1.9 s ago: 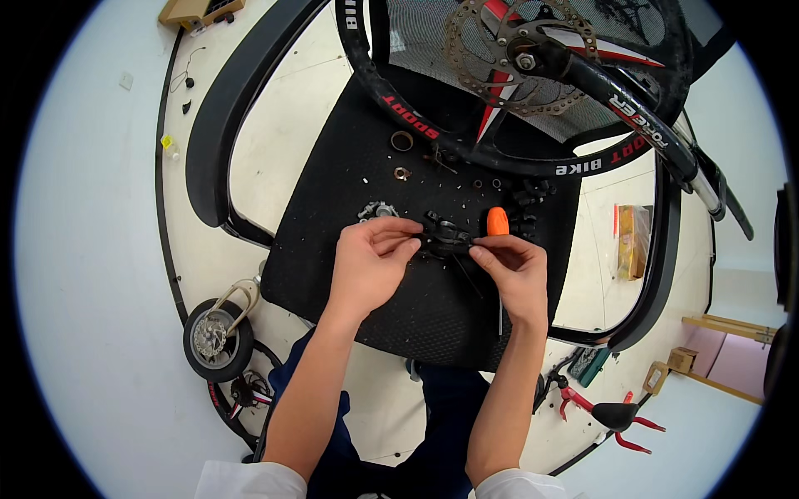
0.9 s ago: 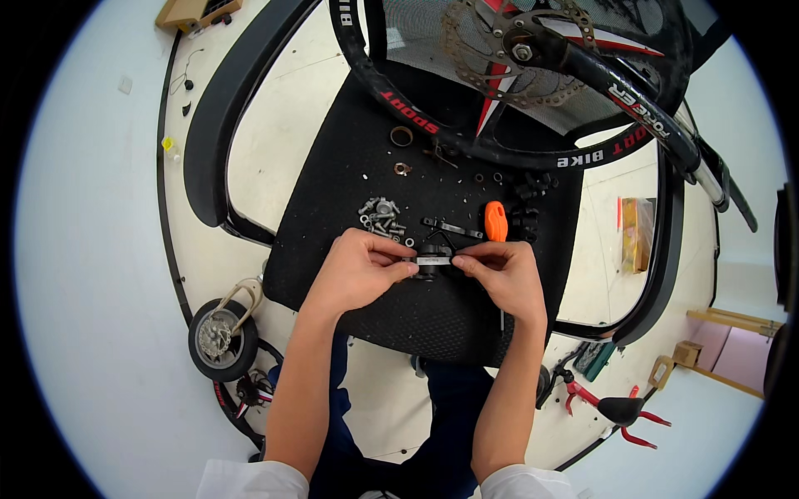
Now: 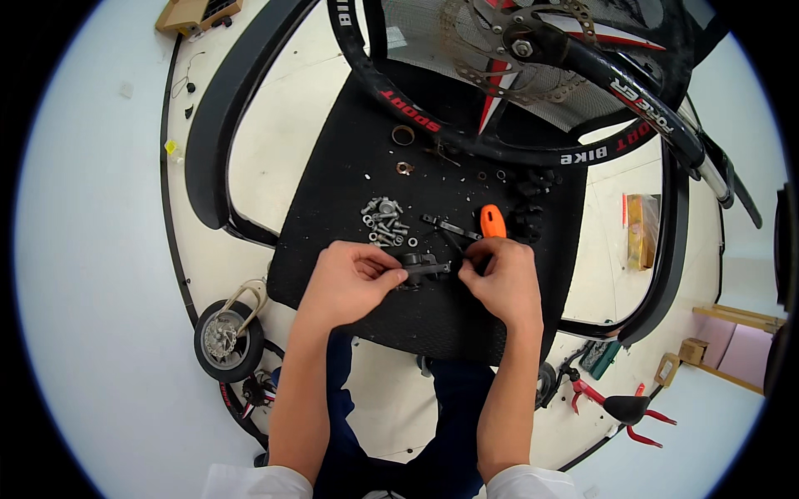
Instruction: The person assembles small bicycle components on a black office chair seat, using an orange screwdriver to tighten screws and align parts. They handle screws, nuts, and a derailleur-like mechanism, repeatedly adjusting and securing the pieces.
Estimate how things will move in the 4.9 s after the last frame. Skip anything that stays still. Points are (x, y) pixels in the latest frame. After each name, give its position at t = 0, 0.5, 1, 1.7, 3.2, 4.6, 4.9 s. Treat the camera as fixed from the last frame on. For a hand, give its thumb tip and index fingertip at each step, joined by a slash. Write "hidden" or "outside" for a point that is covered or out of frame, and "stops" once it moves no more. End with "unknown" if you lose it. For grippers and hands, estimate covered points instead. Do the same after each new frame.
black brake adapter bracket: (427, 268) (423, 272) (428, 268) (430, 260) (434, 258) (433, 250) (429, 247)
silver bolt with washer: hidden (412, 223) (447, 220) (459, 257) (449, 277) (447, 258) (444, 251)
left hand: (400, 275)/(396, 269) (401, 278)/(398, 272) (404, 275)/(399, 271) (409, 264)/(404, 260) (409, 263)/(406, 260) (410, 265)/(405, 263) (411, 261)/(405, 253)
right hand: (469, 265)/(471, 254) (416, 226)/(419, 217) (452, 213)/(453, 215) (465, 259)/(464, 250) (457, 285)/(454, 272) (455, 271)/(456, 256) (452, 256)/(456, 248)

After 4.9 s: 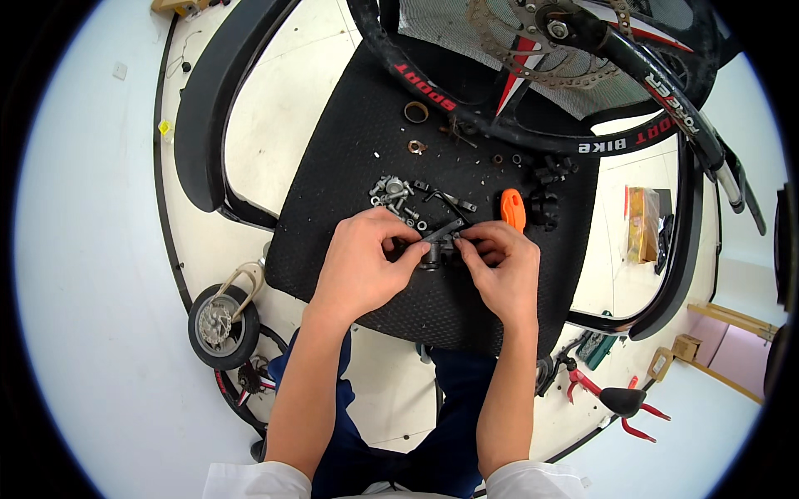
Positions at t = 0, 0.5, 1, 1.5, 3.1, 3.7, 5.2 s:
black brake adapter bracket: (442, 232) (434, 188) (402, 187) (438, 201) hidden hidden (514, 225)
silver bolt with washer: (456, 237) (444, 214) (439, 206) (459, 201) (469, 203) (469, 204) (525, 227)
left hand: (423, 247)/(416, 238) (413, 209)/(418, 203) (392, 183)/(414, 194) (431, 207)/(447, 217) unknown
right hand: (464, 243)/(469, 234) (452, 228)/(457, 221) (446, 218)/(446, 205) (465, 213)/(469, 197) (480, 196)/(473, 214) (480, 195)/(470, 217) (532, 218)/(520, 238)

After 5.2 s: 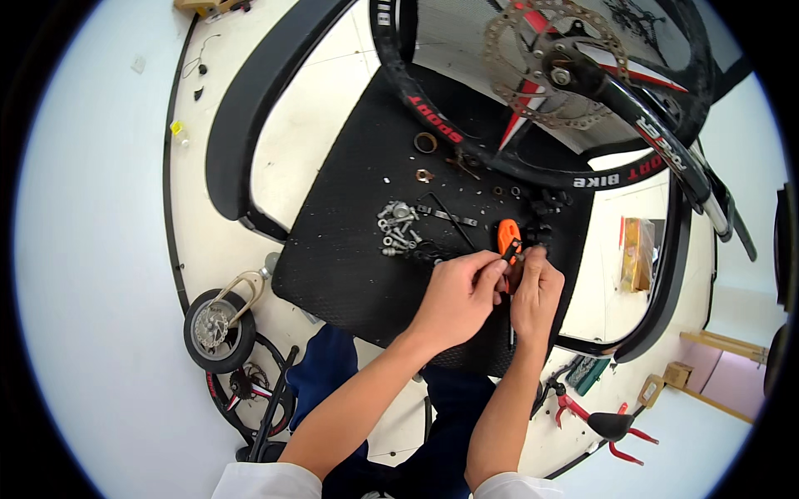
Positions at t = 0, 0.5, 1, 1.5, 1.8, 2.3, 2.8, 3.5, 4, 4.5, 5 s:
black brake adapter bracket: (511, 253) (507, 253) (506, 253) (501, 250) (503, 249) (494, 245) (498, 248) (498, 247) (499, 246) (396, 198) (395, 209)
silver bolt with washer: (521, 256) (519, 254) (517, 253) (510, 251) (507, 249) (502, 246) (505, 249) hidden hidden (399, 178) (388, 186)
left hand: (500, 265)/(508, 272) (501, 267)/(505, 272) (496, 264)/(500, 267) (493, 262)/(496, 264) (493, 261)/(495, 263) (487, 254)/(495, 268) (488, 258)/(490, 264) (490, 259)/(493, 267) (490, 258)/(492, 262) (389, 197)/(407, 204) (402, 218)/(407, 207)
right hand: (527, 247)/(515, 265) (525, 246)/(513, 260) (514, 249)/(508, 262) (521, 244)/(511, 250) (513, 245)/(503, 254) (506, 246)/(508, 242) (513, 242)/(504, 249) (512, 244)/(505, 255) (504, 244)/(501, 260) (434, 217)/(432, 206) (427, 218)/(432, 209)

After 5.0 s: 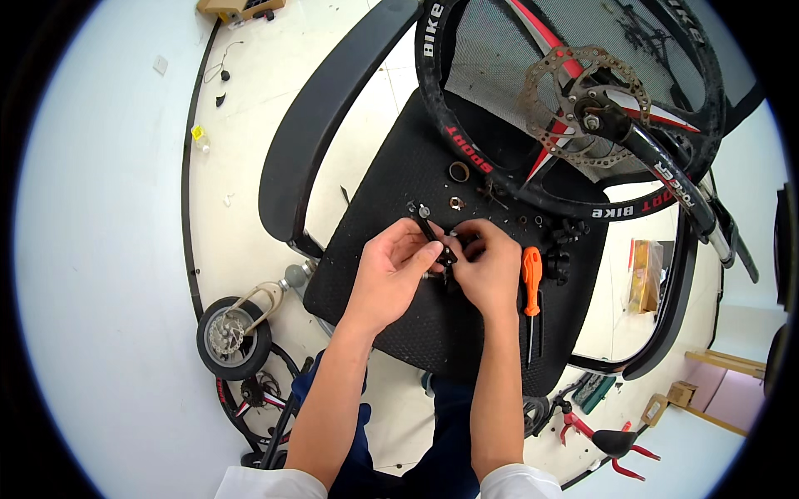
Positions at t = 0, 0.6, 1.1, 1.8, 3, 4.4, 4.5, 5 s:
black brake adapter bracket: (431, 235) (445, 237) (450, 244) (457, 252) (450, 260) (456, 260) (459, 258) (459, 248)
silver bolt with washer: (424, 212) (440, 217) (447, 223) (453, 228) hidden hidden hidden (459, 225)
silver bolt with washer: (452, 235) (467, 248) (465, 260) (471, 263) (462, 277) (471, 278) (470, 277) (478, 267)
left hand: (437, 243)/(441, 232) (455, 250)/(458, 241) (458, 255)/(459, 249) (460, 254)/(464, 248) (453, 265)/(457, 260) (462, 266)/(464, 258) (462, 265)/(466, 256) (465, 259)/(469, 248)
right hand: (456, 242)/(461, 234) (471, 254)/(473, 245) (468, 258)/(474, 256) (479, 266)/(473, 263) (469, 279)/(468, 276) (476, 282)/(471, 276) (475, 276)/(473, 283) (493, 265)/(480, 266)

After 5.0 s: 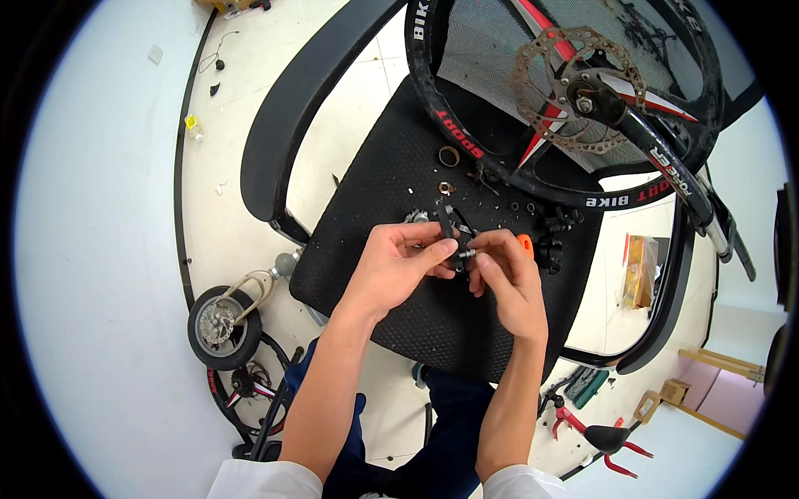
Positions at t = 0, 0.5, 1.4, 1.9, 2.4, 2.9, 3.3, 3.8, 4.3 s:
right hand: (482, 251)/(469, 253) (479, 245)/(473, 264) (475, 250)/(473, 266) (473, 259)/(472, 256) (462, 263)/(469, 256) (464, 253)/(462, 237) (472, 239)/(466, 247) (480, 235)/(462, 232) (477, 232)/(464, 235)

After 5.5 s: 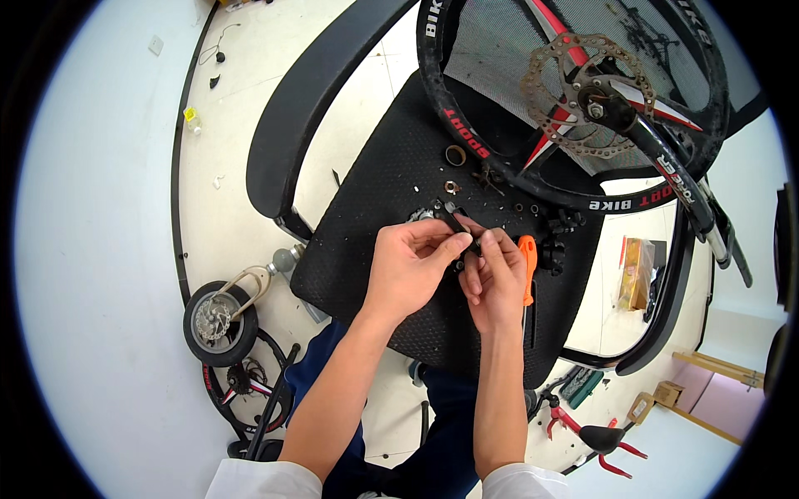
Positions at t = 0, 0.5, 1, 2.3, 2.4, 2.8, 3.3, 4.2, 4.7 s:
black brake adapter bracket: (457, 226) (454, 226) (462, 234) (461, 259) (460, 262) (454, 253) (465, 246) (486, 252) (479, 250)
silver bolt with washer: (449, 207) (448, 208) (451, 209) (472, 236) (472, 240) (465, 234) (460, 222) (490, 227) (482, 226)
silver bolt with washer: (479, 241) (481, 243) (482, 245) (464, 282) (462, 285) (455, 279) (481, 262) (495, 271) (489, 269)
black hex key: (534, 319) (534, 319) (534, 319) (534, 319) (534, 319) (532, 311) (530, 305) (520, 266) (510, 268)
left hand: (466, 239)/(467, 240) (466, 241)/(468, 242) (468, 239)/(470, 239) (464, 255)/(474, 258) (462, 260)/(472, 262) (454, 258)/(460, 257) (471, 255)/(473, 251) (489, 263)/(494, 256) (483, 255)/(486, 256)
right hand: (491, 232)/(476, 243) (483, 235)/(483, 249) (494, 239)/(492, 254) (473, 246)/(474, 234) (470, 251)/(472, 237) (485, 249)/(484, 242) (529, 294)/(533, 295) (516, 268)/(513, 263) (508, 271)/(505, 266)

